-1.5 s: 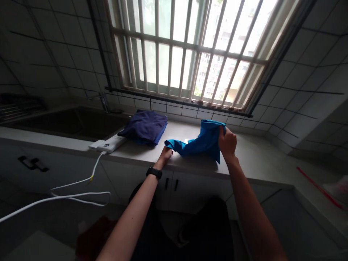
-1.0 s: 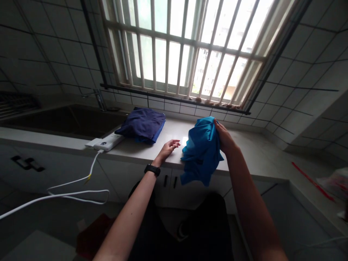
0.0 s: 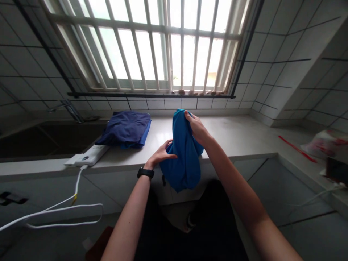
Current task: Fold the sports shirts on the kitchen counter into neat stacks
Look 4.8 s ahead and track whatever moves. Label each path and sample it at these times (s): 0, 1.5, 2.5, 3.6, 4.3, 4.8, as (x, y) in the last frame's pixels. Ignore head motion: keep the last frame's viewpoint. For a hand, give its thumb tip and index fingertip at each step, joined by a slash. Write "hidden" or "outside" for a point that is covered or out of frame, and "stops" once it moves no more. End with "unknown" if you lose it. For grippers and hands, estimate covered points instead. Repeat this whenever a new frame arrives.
turquoise sports shirt: (184, 154) (182, 154) (184, 156) (198, 163) (170, 150) (177, 158)
left hand: (178, 156)/(176, 141) (170, 147)/(168, 145) (178, 144)/(172, 148) (184, 139)/(180, 142) (140, 96)/(134, 107) (163, 134)/(161, 130)
right hand: (182, 107)/(176, 114) (198, 123)/(205, 128) (188, 119)/(193, 114) (190, 117)/(186, 124) (207, 114)/(206, 117) (191, 137)/(190, 129)

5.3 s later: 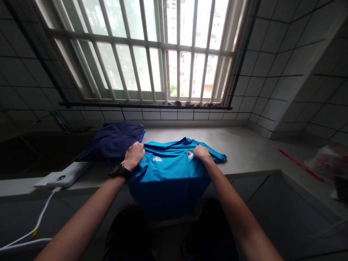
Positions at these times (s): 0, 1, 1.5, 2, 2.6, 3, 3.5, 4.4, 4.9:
turquoise sports shirt: (170, 176) (173, 176) stops
left hand: (142, 149)/(144, 149) (165, 156)/(165, 151) stops

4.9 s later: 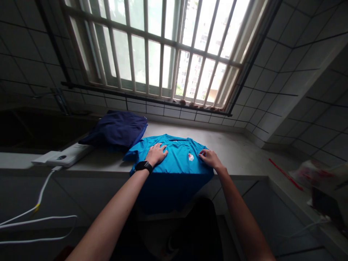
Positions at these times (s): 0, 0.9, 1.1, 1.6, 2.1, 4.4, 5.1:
turquoise sports shirt: (172, 170) (172, 171) (172, 171) (179, 171) (183, 170) (183, 170) (185, 171)
left hand: (166, 150)/(166, 146) (166, 150)/(166, 146) (166, 151)/(166, 147) (170, 153)/(170, 148) (143, 150)/(140, 147) (148, 146)/(146, 145) (161, 138)/(157, 134)
right hand: (199, 157)/(198, 156) (201, 150)/(198, 146) (193, 153)/(193, 148) (198, 151)/(196, 147) (205, 149)/(203, 146) stops

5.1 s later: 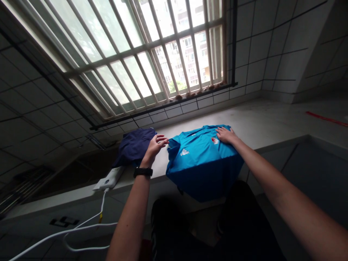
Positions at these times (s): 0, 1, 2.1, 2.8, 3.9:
turquoise sports shirt: (204, 161) (205, 160) (201, 162) (199, 163) (194, 158)
left hand: (167, 140)/(164, 137) (182, 149)/(178, 148) (171, 143)/(167, 142) (170, 148)/(170, 142) (168, 162)/(171, 155)
right hand: (217, 133)/(215, 131) (217, 133)/(215, 130) (216, 127)/(213, 125) (209, 137)/(206, 137) (225, 143)/(216, 137)

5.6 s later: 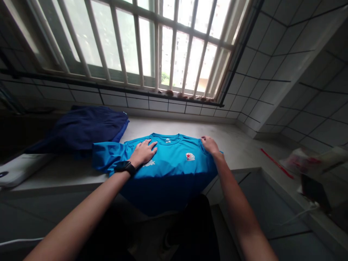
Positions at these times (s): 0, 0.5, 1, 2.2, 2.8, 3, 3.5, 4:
left hand: (156, 148)/(156, 143) (156, 147)/(157, 142) (156, 147)/(157, 142) (159, 143)/(159, 138) (132, 150)/(126, 144) (116, 157)/(97, 152) (117, 152)/(118, 152) (139, 159)/(135, 155)
right hand: (200, 141)/(199, 142) (209, 141)/(214, 143) (198, 142)/(196, 139) (187, 145)/(187, 141) (189, 146)/(188, 144) stops

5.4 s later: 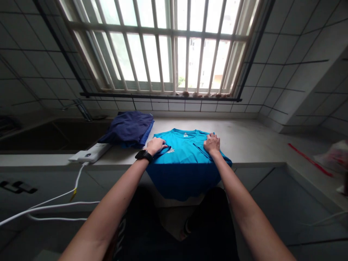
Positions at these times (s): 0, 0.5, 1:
left hand: (167, 146)/(164, 147) (166, 147)/(162, 139) (167, 138)/(163, 137)
right hand: (207, 140)/(206, 138) (204, 139)/(208, 131) (203, 136)/(207, 134)

